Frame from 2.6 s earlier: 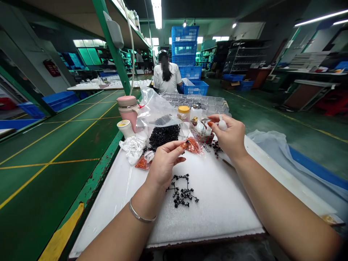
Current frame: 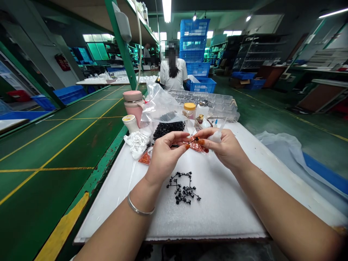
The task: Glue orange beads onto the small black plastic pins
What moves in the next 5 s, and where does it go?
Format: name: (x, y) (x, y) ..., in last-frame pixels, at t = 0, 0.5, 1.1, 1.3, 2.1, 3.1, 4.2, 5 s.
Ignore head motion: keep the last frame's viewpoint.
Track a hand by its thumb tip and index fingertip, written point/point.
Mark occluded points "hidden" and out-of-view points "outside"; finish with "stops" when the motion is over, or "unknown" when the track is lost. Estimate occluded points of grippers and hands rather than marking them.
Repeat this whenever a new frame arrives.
left hand: (192, 145)/(190, 135) (188, 143)/(188, 133) (197, 148)/(192, 134) (196, 150)/(191, 134) (196, 147)/(188, 129) stops

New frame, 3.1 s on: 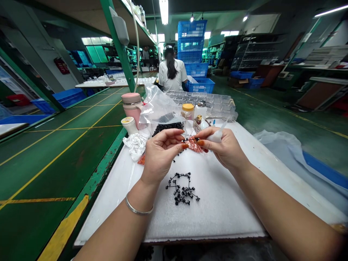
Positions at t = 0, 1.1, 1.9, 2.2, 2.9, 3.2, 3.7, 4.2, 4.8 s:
white glue bottle: (215, 136) (215, 137) (215, 137) (215, 137) (215, 138) (215, 138) (214, 138) (213, 140) (211, 142)
right hand: (196, 143)/(196, 138) (196, 143)/(194, 139) (196, 143)/(194, 139) (195, 143)/(194, 139) (196, 144)/(194, 138) (196, 145)/(195, 139) (196, 146)/(194, 140) (195, 148)/(193, 143) (191, 152)/(192, 143)

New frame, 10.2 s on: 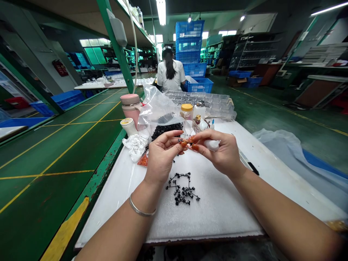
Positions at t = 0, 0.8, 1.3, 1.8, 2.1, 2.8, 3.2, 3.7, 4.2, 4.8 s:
white glue bottle: (212, 144) (213, 143) (213, 144) (212, 145) (211, 145) (212, 146) (211, 146) (200, 154) (196, 153) (199, 151)
left hand: (187, 142)/(183, 132) (185, 140)/(186, 136) (185, 140)/(186, 135) (182, 139)/(182, 133) (183, 141)/(181, 133) (186, 142)/(184, 135) (189, 145)/(191, 141) (188, 147)/(191, 143) (190, 148)/(193, 143) (190, 149)/(193, 143)

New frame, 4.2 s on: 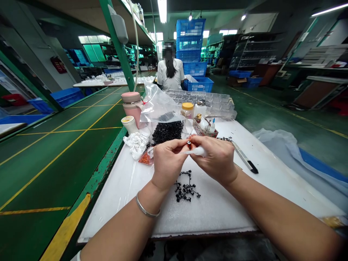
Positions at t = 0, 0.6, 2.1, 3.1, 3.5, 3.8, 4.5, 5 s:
white glue bottle: (198, 151) (200, 148) (210, 138) (208, 140) (203, 148) (215, 135) stops
small black plastic pin: (189, 144) (191, 143) (179, 137) (179, 137) (182, 138) (187, 144) (193, 144) (187, 140)
left hand: (191, 145)/(194, 140) (192, 147)/(195, 141) (182, 138)/(182, 133) (182, 139)/(182, 133) (182, 139)/(184, 136) (190, 141)/(193, 143) (195, 144)/(201, 147) (190, 140)/(193, 144)
right hand: (192, 145)/(190, 144) (192, 144)/(191, 142) (197, 147)/(198, 150) (196, 150)/(196, 153) (201, 158)/(196, 159) (198, 138)/(195, 137) (196, 142)/(196, 146) (198, 143)/(199, 145)

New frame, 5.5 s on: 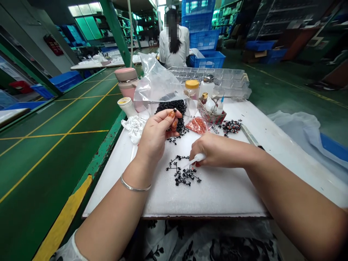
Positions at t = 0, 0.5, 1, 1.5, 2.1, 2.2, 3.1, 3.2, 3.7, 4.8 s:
white glue bottle: (198, 157) (196, 162) (205, 135) (168, 140) (159, 138) (158, 138) (186, 135) (191, 139) (217, 119) (248, 107)
small black plastic pin: (175, 112) (164, 108) (127, 96) (110, 96) (105, 96) (104, 95) (130, 97) (138, 98) (178, 118) (189, 126)
left hand: (178, 113)/(181, 117) (168, 109)/(171, 110) (132, 96)/(133, 95) (114, 96)/(114, 93) (109, 96)/(109, 94) (109, 95)/(109, 94) (133, 98)/(137, 97) (141, 100)/(146, 100) (179, 120)/(183, 124) (192, 127)/(195, 132)
right hand: (198, 164)/(199, 168) (200, 163)/(197, 166) (197, 142)/(197, 146) (165, 144)/(159, 146) (160, 142)/(156, 141) (161, 142)/(157, 142) (182, 140)/(182, 144) (188, 144)/(186, 147) (207, 118)/(203, 115) (234, 109)/(235, 105)

